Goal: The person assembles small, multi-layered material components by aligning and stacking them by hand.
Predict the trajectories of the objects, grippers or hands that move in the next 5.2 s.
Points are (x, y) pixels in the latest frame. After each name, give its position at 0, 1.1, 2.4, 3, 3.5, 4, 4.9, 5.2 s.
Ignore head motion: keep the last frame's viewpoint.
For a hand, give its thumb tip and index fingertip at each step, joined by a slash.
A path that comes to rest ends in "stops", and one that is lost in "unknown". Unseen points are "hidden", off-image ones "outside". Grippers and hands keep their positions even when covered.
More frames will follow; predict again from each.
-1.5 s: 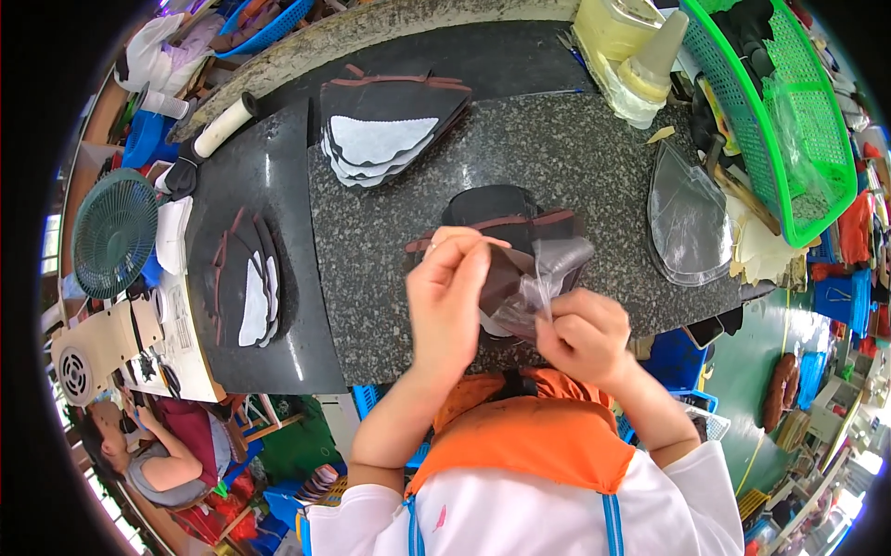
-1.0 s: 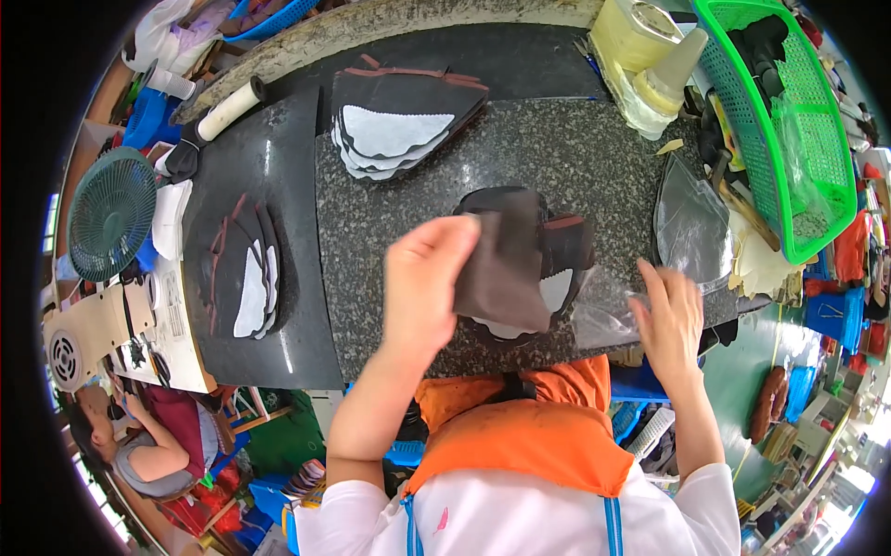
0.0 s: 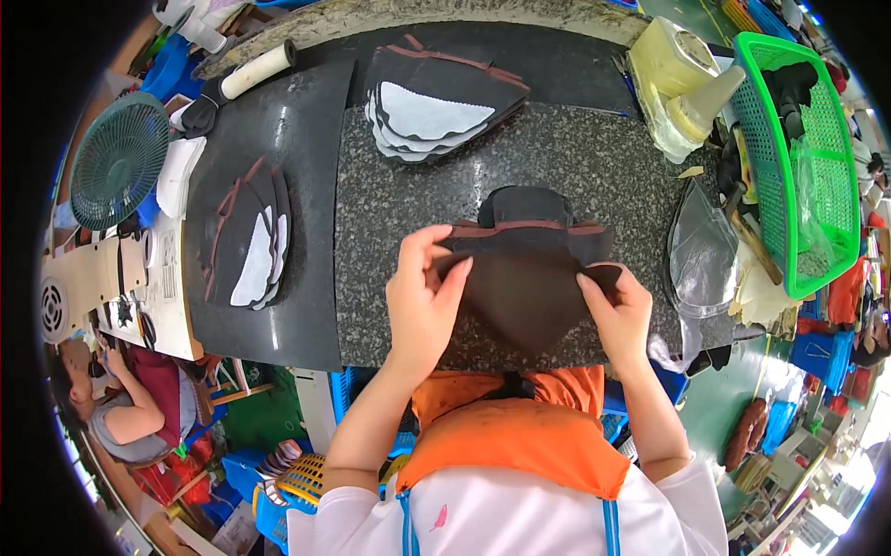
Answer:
brown fabric piece: (523, 295) (525, 270) hidden hidden hidden hidden hidden hidden
brown fabric piece: (702, 247) (707, 243) (609, 282) (592, 267) (596, 235) (601, 277) (550, 301) (530, 287)
black shoe upper with white patch: (440, 95) (445, 105) (533, 212) stops
clear plastic backing film: hidden hidden (610, 276) (591, 262) (624, 290) (655, 316) hidden hidden
left hand: (470, 272)/(453, 237) (429, 167)/(445, 117) (566, 319)/(572, 303) (545, 294)/(556, 277) (567, 257)/(576, 243) (592, 355)/(618, 327) (481, 276)/(471, 276) (472, 246)/(458, 248)
right hand: (587, 281)/(590, 272) (683, 295)/(691, 276) (586, 317)/(584, 310) (562, 300)/(573, 303) (595, 269)/(611, 242) (640, 328)/(602, 309) (590, 299)/(589, 286) (580, 281)/(585, 265)

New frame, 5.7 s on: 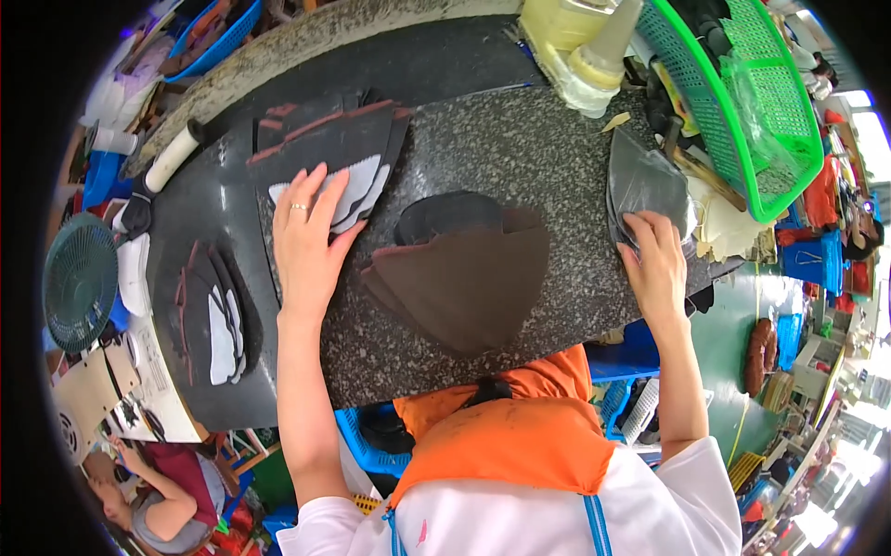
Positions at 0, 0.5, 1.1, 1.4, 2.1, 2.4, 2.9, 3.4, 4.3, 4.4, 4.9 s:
brown fabric piece: (646, 183) (650, 191) (593, 249) (555, 264) (523, 256) (508, 248) (477, 256) (475, 270) (532, 285) (516, 323) (472, 301)
black shoe upper with white patch: (327, 160) (327, 174) (465, 267) (451, 219) stops
clear plastic backing film: hidden hidden (596, 254) (557, 260) (527, 249) (513, 253) (616, 288) (635, 285) stops
left hand: (350, 224)/(338, 176) (317, 216)/(316, 195) (532, 346)/(538, 300) (512, 298)/(519, 283) (479, 281)/(488, 258) (458, 237)/(470, 229) (419, 200)/(428, 194) (441, 218)/(451, 212) (460, 297)/(481, 278) (454, 320)/(447, 308) (407, 274)/(400, 277)
right hand: (636, 238)/(639, 220) (653, 240)/(657, 234) (563, 288)/(555, 283) (536, 300)/(534, 294) (515, 291)/(533, 297) (495, 305)/(515, 298) (654, 268)/(652, 247) (535, 199)/(529, 187) (597, 281)/(557, 248) (568, 296)/(559, 278) (531, 258)/(537, 244)

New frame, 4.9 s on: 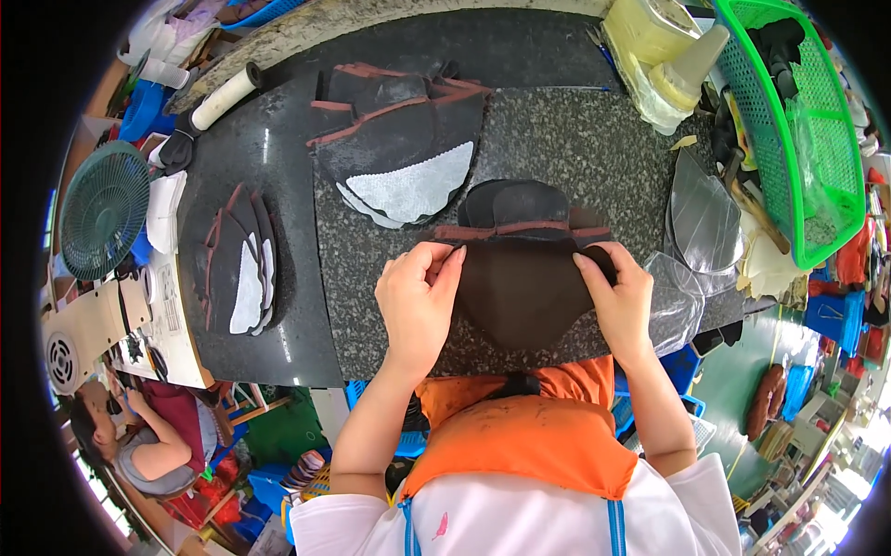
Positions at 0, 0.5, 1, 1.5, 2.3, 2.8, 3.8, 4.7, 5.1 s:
brown fabric piece: (521, 292) (544, 281) (517, 274) (517, 274) hidden hidden hidden hidden hidden
brown fabric piece: (704, 215) (704, 215) (704, 215) (709, 209) (654, 233) (633, 259) (591, 236) (519, 248) (555, 204)
black shoe upper with white patch: (404, 156) (404, 156) (399, 139) (510, 226) (522, 240) stops
clear plastic backing film: hidden hidden hidden (710, 210) (655, 233) (638, 233) (591, 232) (538, 249) (570, 228)
left hand: (458, 255)/(449, 256) (541, 318)/(545, 250) (395, 204)/(404, 149) (505, 298)/(515, 277) (554, 342)/(571, 283) (558, 305)/(567, 283) (543, 289)/(546, 276) (463, 244)/(483, 235) (541, 221)/(539, 201)
right hand: (584, 259)/(591, 247) (589, 245)/(600, 235) (695, 260)/(702, 245) (706, 250)/(704, 242) (620, 278)/(618, 276) (586, 299)/(582, 293) (565, 292)/(556, 300) (564, 299)/(590, 314) (595, 228)/(610, 190)

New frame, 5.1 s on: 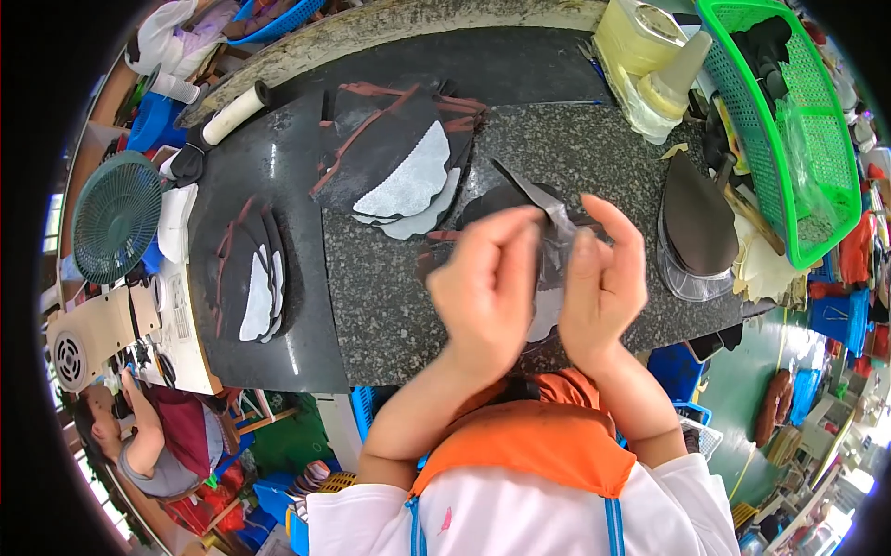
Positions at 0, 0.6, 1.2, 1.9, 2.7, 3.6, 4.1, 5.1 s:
brown fabric piece: (540, 215) (519, 266) (569, 261) (551, 283) (518, 275) (528, 274) hidden hidden
black shoe upper with white patch: (390, 156) (390, 156) (390, 156) (390, 156) (390, 156) (438, 156) (528, 264) (534, 254)
clear plastic backing film: (554, 236) (682, 337) (682, 337) hidden hidden hidden hidden hidden
left hand: (529, 232)/(528, 213) (503, 220)/(510, 213) (566, 340)/(574, 306) (477, 283)/(483, 271) (463, 259)/(455, 256) (418, 238)/(429, 195) (515, 356)/(535, 314) (516, 355)/(535, 311)
right hand: (583, 237)/(596, 201) (596, 296)/(610, 257) (622, 278)/(565, 266) (624, 267)/(611, 256) (569, 262)/(574, 246) (697, 272)/(699, 263) (697, 262)/(704, 241) (660, 297)/(687, 261)

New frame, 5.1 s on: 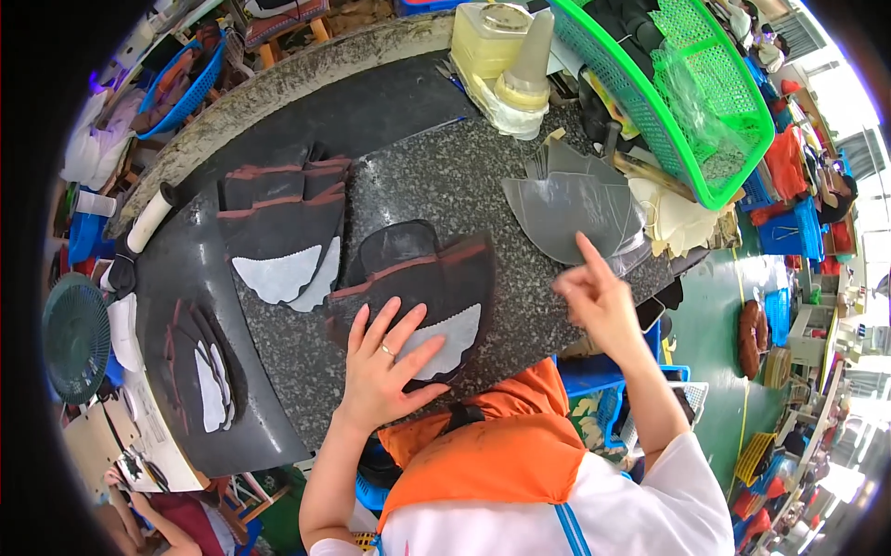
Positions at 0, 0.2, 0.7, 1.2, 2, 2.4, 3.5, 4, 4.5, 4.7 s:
brown fabric piece: (571, 215) (571, 215) (544, 232) (468, 317) (455, 287) (418, 304) (478, 338) (475, 354) (516, 308) (491, 330)
black shoe upper with white patch: (418, 292) (416, 295) (403, 297) (365, 310) stops
clear plastic backing film: hidden hidden (546, 231) (471, 315) (458, 283) (435, 314) (561, 297) stops
left hand: (442, 387)/(443, 342) (438, 386)/(440, 344) (465, 374)/(460, 336) (447, 327)/(444, 307) (423, 337)/(431, 313) (391, 295)/(390, 274) (413, 405)/(421, 378) (422, 335)/(445, 331) (397, 311)/(483, 282) (419, 349)/(416, 338)
right hand: (567, 289)/(586, 244) (579, 274)/(569, 247) (541, 286)/(542, 281) (465, 320)/(460, 321) (437, 335)/(459, 335) (444, 324)/(453, 297) (497, 302)/(471, 302) (487, 346)/(469, 331) (558, 274)/(537, 261) (568, 285)/(552, 271)

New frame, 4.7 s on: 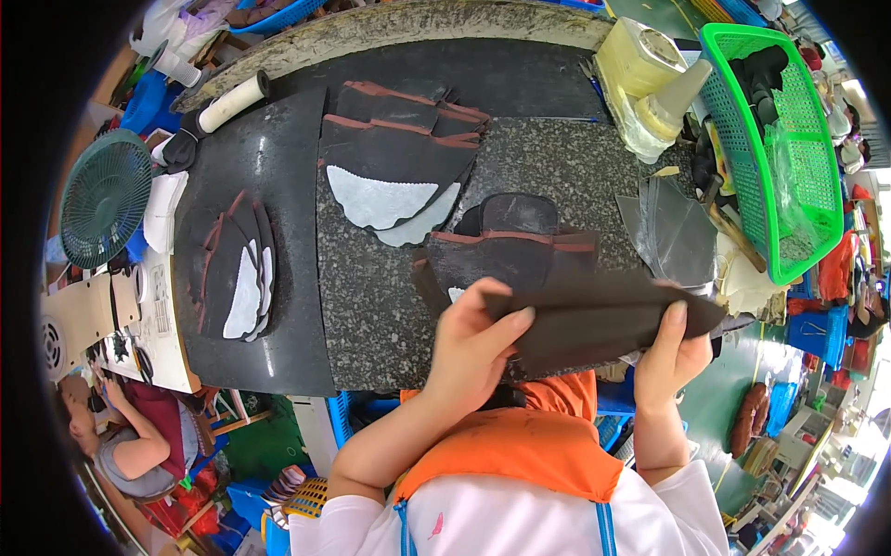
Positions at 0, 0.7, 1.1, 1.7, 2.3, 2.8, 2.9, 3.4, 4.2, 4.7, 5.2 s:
brown fabric piece: (592, 322) (512, 315) (509, 288) (502, 283) hidden hidden hidden hidden hidden hidden hidden
brown fabric piece: (681, 234) (681, 234) (681, 234) (681, 234) (683, 241) (599, 291) (582, 283) (582, 278) (560, 289) (558, 320) (554, 295)
black shoe upper with white patch: (393, 167) (393, 167) (393, 167) (390, 170) (538, 271) (524, 264) stops
clear plastic backing film: (655, 313) (655, 313) (655, 313) (648, 382) hidden hidden hidden hidden hidden hidden hidden
clear plastic backing film: hidden hidden hidden hidden (675, 240) (597, 287) (581, 280) (581, 271) (564, 270) (516, 340) (620, 322)
left hand: (521, 319)/(521, 307) (453, 282)/(442, 276) (456, 261)/(441, 263) (370, 232)/(371, 170) (527, 360)/(543, 314) (541, 319)/(548, 306) (533, 316)/(537, 307) (531, 329)/(545, 290) (521, 293)/(527, 278) (493, 259)/(511, 254) (503, 255)/(523, 259)
right hand: (673, 305)/(659, 288) (572, 297)/(572, 284) (562, 269)/(563, 252) (650, 319)/(658, 305) (676, 284)/(674, 280) (571, 319)/(566, 316) (571, 319)/(565, 317) (553, 309)/(551, 304) (536, 315)/(532, 313) (533, 332)/(545, 339) (652, 322)/(649, 312)

